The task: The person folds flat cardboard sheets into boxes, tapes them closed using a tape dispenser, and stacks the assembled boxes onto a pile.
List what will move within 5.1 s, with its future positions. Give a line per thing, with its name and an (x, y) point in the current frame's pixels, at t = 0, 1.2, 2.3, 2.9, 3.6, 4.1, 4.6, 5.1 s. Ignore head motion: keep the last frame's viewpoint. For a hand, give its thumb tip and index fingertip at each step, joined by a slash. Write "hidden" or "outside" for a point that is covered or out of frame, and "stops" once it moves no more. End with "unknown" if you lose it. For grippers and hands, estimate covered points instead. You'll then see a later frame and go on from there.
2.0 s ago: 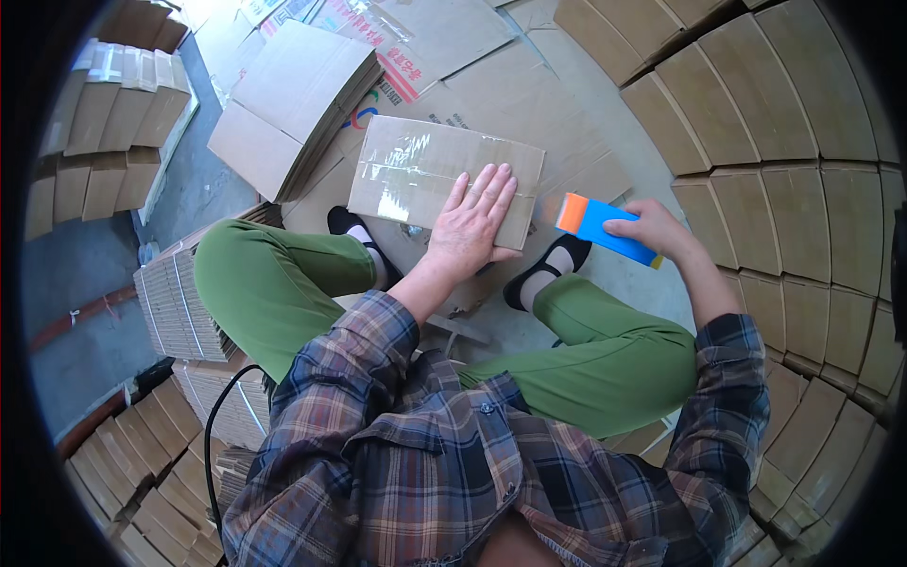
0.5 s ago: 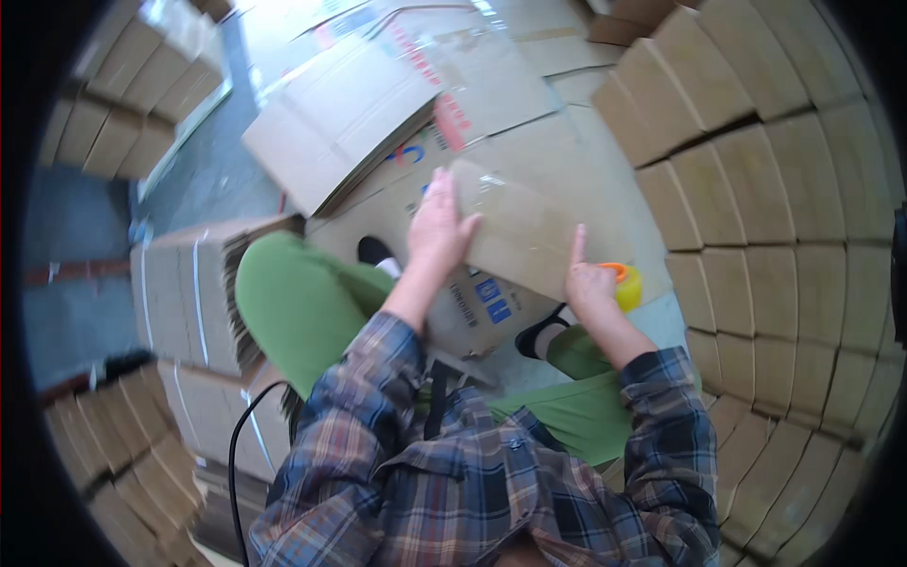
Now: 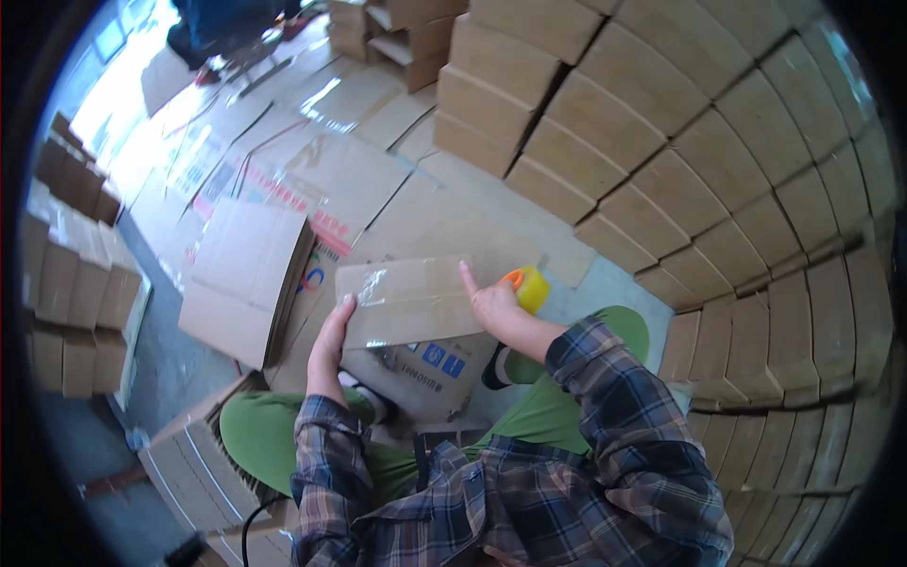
blue and orange tape dispenser: (526, 288) (563, 261) (677, 398) (607, 319) (613, 326) (597, 283) (507, 218) (421, 261)
taped brown cardboard box: (408, 301) (391, 216) (658, 321) stops
left hand: (349, 296)/(363, 301) (325, 243)/(326, 245) (570, 295)/(584, 267) (408, 299)/(403, 287) (472, 281)/(478, 256) (514, 406)/(510, 369) (351, 436)/(319, 400) (268, 360)/(232, 350)
right hand: (487, 302)/(467, 264) (481, 273)/(497, 258) (680, 379)/(681, 383) (618, 298)/(613, 303) (628, 305)/(624, 306) (606, 261)/(606, 249) (507, 185)/(511, 165) (416, 237)/(416, 228)

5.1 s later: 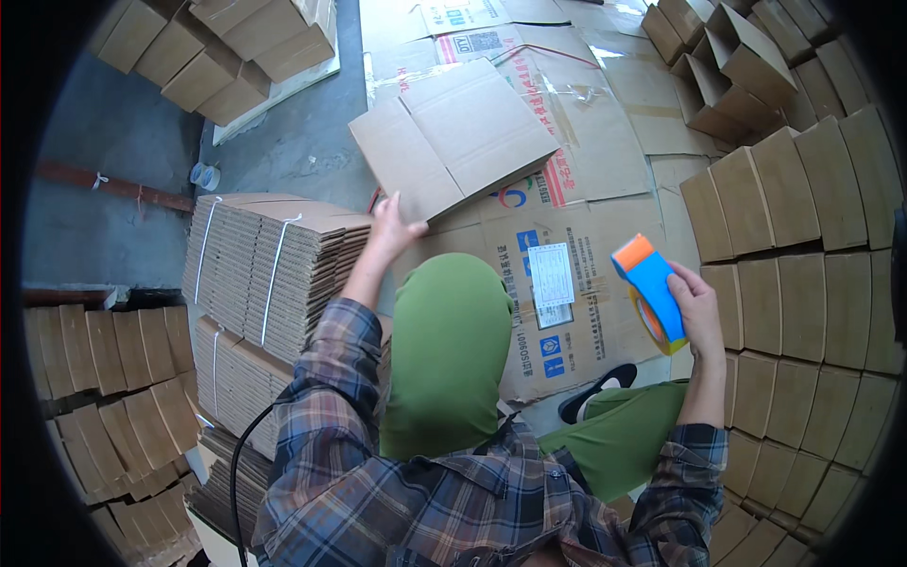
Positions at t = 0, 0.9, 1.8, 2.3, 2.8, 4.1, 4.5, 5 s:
blue and orange tape dispenser: (652, 292) (649, 301) (660, 328) (619, 355) (630, 355) (659, 343) (653, 341) (650, 344)
brown folding cardboard box: (453, 139) (470, 120) (593, 283) (597, 300) (596, 298) (608, 297) (602, 292) (607, 302)
left hand: (423, 227)/(395, 188) (415, 207)/(416, 185) (551, 352)/(534, 353) (577, 406)/(560, 400) (612, 303)/(596, 269) (601, 376)/(571, 368) (594, 332)/(580, 328) (630, 333)/(654, 288)
right hand: (671, 276)/(667, 262) (662, 289)/(661, 274) (664, 305)/(660, 300) (593, 332)/(610, 332) (597, 331)/(613, 332) (661, 305)/(661, 311) (657, 302)/(657, 309) unknown

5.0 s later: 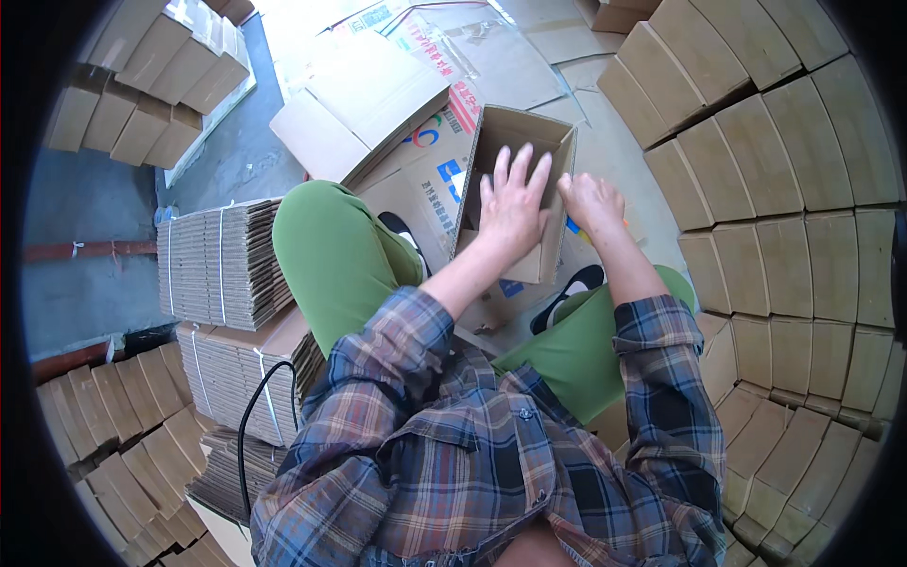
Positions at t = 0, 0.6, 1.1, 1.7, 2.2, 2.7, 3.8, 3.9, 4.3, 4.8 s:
blue and orange tape dispenser: (578, 224) (574, 229) (613, 224) (567, 222) (562, 228) (562, 230) (571, 224) (595, 198) (503, 145) (503, 152)
brown folding cardboard box: (516, 194) (509, 205) (502, 202) (495, 204) (505, 210) (504, 207) (507, 209) (506, 209) (505, 220) (502, 225)
left hand: (543, 214)/(547, 158) (529, 204)/(527, 173) (505, 155)/(502, 150) (554, 162)/(541, 142) (521, 179)/(509, 177) (506, 199)/(485, 163) (514, 228)/(508, 193) (513, 229)/(507, 194) (518, 230)/(510, 193) (427, 156)/(451, 164)

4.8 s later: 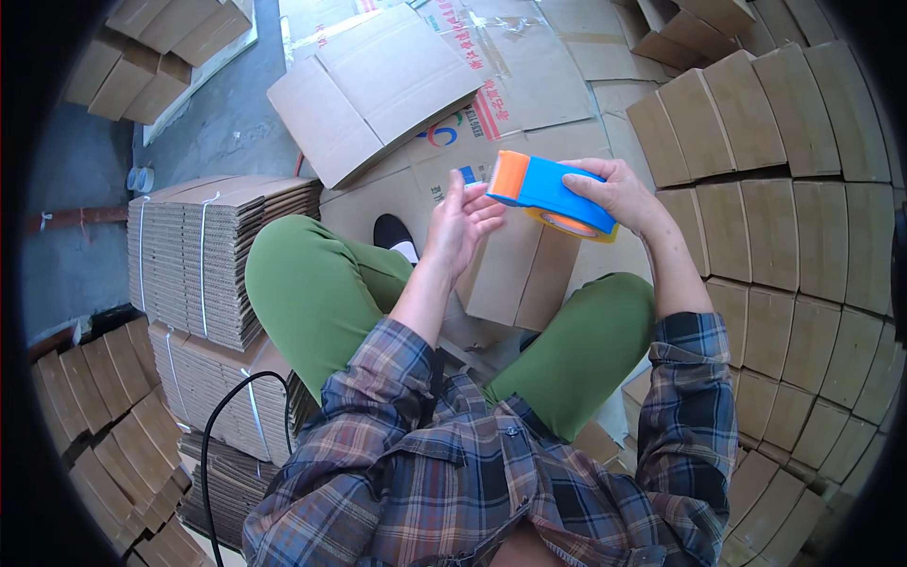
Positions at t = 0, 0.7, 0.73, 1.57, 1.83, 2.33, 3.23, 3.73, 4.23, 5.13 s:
blue and orange tape dispenser: (554, 196) (555, 204) (555, 206) (560, 205) (567, 207) (563, 207) (613, 242) (604, 241) (625, 294) (576, 296)
brown folding cardboard box: (522, 262) (522, 262) (522, 262) (524, 247) (538, 246) (525, 243) (519, 240) (524, 238) stops
left hand: (462, 174)/(483, 185) (467, 174)/(473, 183) (468, 175)/(475, 184) (480, 197)/(492, 209) (536, 268)/(543, 254) (544, 298)/(564, 285) (543, 294)/(558, 286) (549, 302)/(574, 276) (532, 243)/(555, 251) (440, 229)/(444, 238)
right hand: (565, 178)/(555, 167) (555, 184)/(557, 180) (556, 185)/(560, 181) (551, 185)/(579, 190) (549, 183)/(581, 188) (556, 204)/(576, 201) (615, 242)/(622, 238) (598, 234)/(618, 224) (642, 296)/(637, 294) (583, 295)/(598, 299)

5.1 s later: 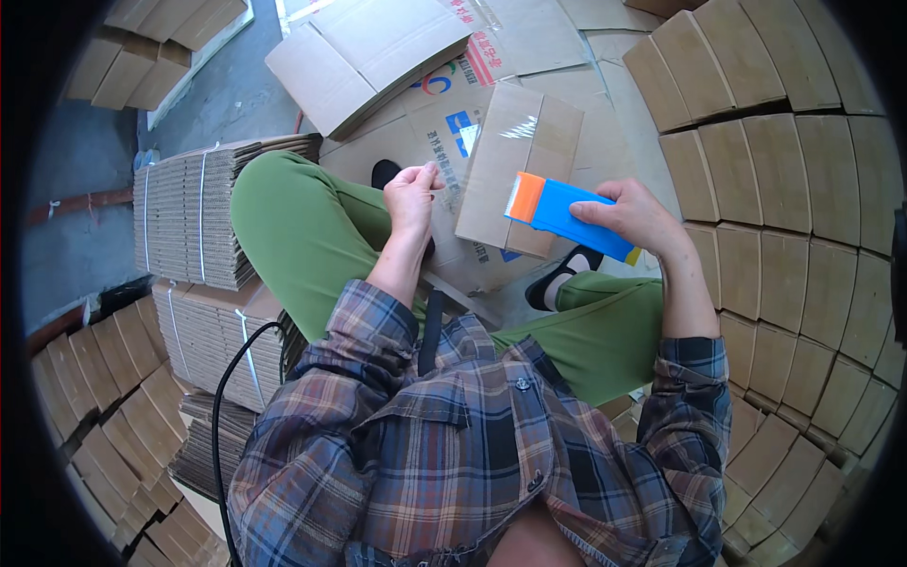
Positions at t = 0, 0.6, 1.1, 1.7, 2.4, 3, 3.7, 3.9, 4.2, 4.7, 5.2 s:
blue and orange tape dispenser: (570, 215) (569, 216) (564, 213) (600, 233) (654, 267) (593, 240) (611, 159) (576, 127) (597, 114) (615, 191) (589, 193)
left hand: (432, 164)/(436, 172) (463, 184)/(455, 183) (471, 176)/(466, 171) unknown
right hand: (576, 211)/(594, 221) (556, 203)/(587, 208) (552, 196)/(583, 200) (611, 232)/(620, 231) (661, 269)/(665, 268) (581, 227)/(596, 228) (586, 157)/(594, 155) (557, 143)/(573, 135) (586, 121)/(610, 119) (641, 184)/(628, 189) (609, 187)/(607, 197)

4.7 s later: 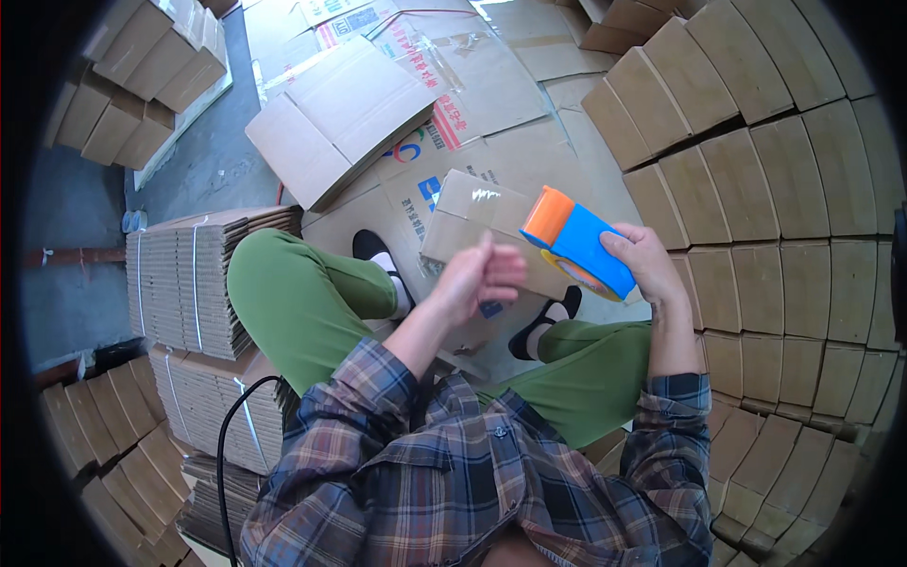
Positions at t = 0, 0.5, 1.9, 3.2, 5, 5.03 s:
blue and orange tape dispenser: (578, 244) (554, 250) (503, 228) (512, 233) (595, 280) (593, 278)
left hand: (488, 234)/(517, 258) (479, 216)/(499, 228) (402, 193)/(403, 200) (440, 195)/(438, 187) (559, 306)/(558, 244) (559, 306)/(558, 244)
right hand: (601, 234)/(591, 240) (571, 242)/(572, 251) (490, 216)/(523, 219) (507, 223)/(535, 227) (596, 276)/(606, 277) (591, 273)/(602, 274)

